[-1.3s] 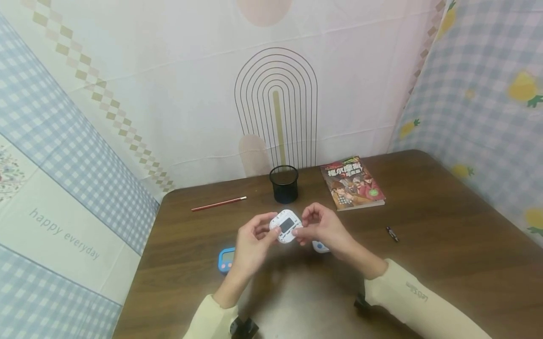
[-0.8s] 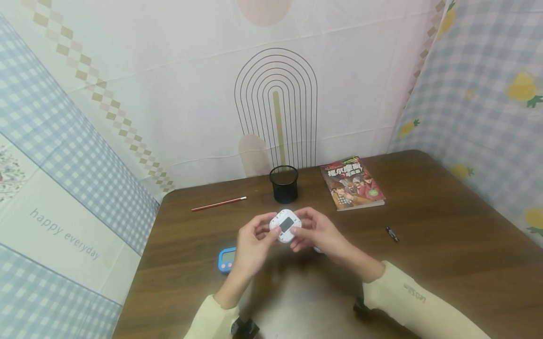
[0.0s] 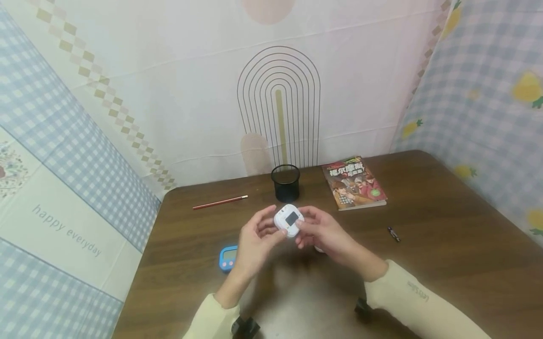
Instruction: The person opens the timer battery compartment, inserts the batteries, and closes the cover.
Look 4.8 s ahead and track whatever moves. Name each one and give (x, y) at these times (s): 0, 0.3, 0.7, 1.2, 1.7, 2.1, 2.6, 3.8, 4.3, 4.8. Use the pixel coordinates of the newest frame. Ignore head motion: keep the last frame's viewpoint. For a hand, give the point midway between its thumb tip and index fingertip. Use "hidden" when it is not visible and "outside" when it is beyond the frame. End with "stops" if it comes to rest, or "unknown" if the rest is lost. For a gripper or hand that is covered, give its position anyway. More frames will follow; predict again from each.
white digital timer: (288, 220) (288, 221) (286, 227) (282, 233) (280, 243) (281, 247) (280, 248) stops
blue digital timer: (229, 258) (229, 258) (229, 258) (229, 258) (229, 258) (229, 258) (229, 258) hidden (242, 255) (243, 254)
left hand: (285, 219) (290, 222) (291, 225) (290, 232) (283, 242) (281, 247) (281, 248) (262, 248) (247, 255) (246, 255)
right hand: (296, 218) (294, 221) (291, 225) (291, 226) (293, 238) (294, 242) (291, 246) (288, 244) stops

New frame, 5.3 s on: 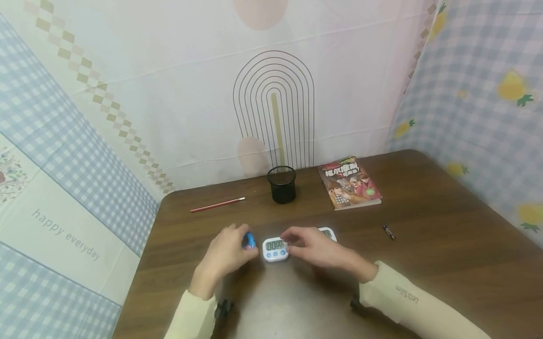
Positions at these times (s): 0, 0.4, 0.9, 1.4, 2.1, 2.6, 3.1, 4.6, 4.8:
blue digital timer: (249, 241) (263, 235) (278, 234) (281, 228) (285, 227) (284, 227) (285, 227) (279, 224) (275, 222)
left hand: (256, 241) (274, 232) (287, 231) (287, 227) (282, 222) (280, 222) (281, 224) (274, 219) (271, 218)
right hand: (285, 242) (285, 235) (286, 233) (285, 230) (289, 225) (288, 230) (288, 231) (291, 223) (293, 224)

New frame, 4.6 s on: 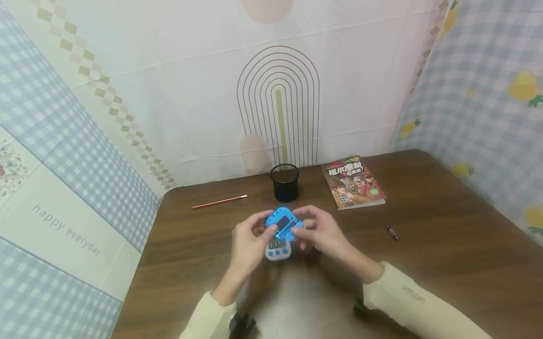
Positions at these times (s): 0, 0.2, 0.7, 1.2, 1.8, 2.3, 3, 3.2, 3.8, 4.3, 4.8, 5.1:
blue battery cover: (294, 233) (297, 233) (299, 243) (302, 270) (302, 287) (304, 289) stops
right hand: (294, 222) (296, 223) (299, 242) (304, 267) (308, 285) (309, 286) (327, 267) (339, 259) (363, 243) (383, 233) (391, 234) (390, 235)

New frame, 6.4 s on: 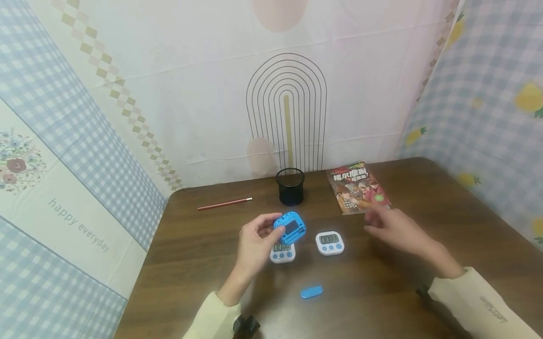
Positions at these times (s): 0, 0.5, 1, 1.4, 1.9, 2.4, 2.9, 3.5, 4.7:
small black battery: (368, 222) (345, 216) (322, 220) (312, 223) (302, 235) (295, 237) (297, 238) (302, 235) (298, 231)
right hand: (366, 223) (343, 220) (321, 222) (311, 225) (303, 236) (297, 242) (296, 240) (298, 229) (303, 259)

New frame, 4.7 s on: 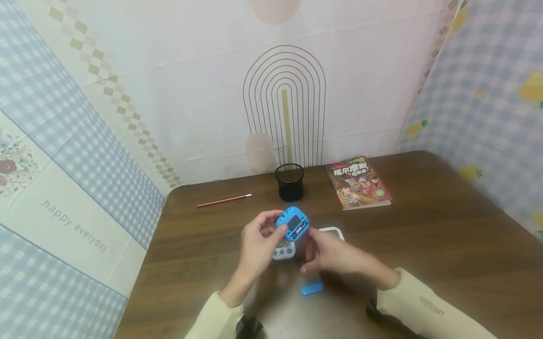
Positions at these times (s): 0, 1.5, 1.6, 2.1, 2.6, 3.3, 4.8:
blue digital timer: (293, 224) (293, 225) (293, 224) (292, 223) (294, 226) (297, 228) (300, 235)
blue battery cover: (311, 288) (302, 277) (301, 273) (303, 251) (307, 237) (303, 236) (305, 243)
left hand: (287, 219) (288, 220) (288, 220) (286, 219) (288, 221) (293, 224) (296, 226)
right hand: (303, 256) (308, 278) (306, 274) (304, 253) (310, 238) (307, 229) (295, 235)

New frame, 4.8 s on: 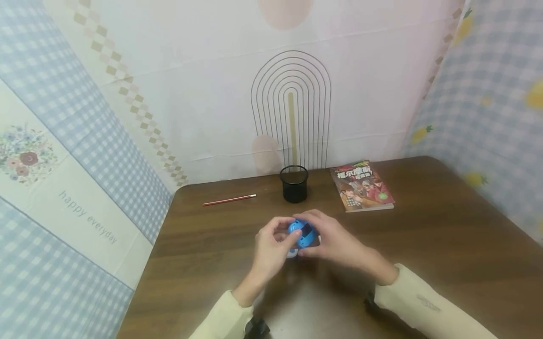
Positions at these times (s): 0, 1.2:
blue digital timer: (302, 234) (262, 243)
left hand: (299, 224) (268, 246)
right hand: (298, 233) (269, 243)

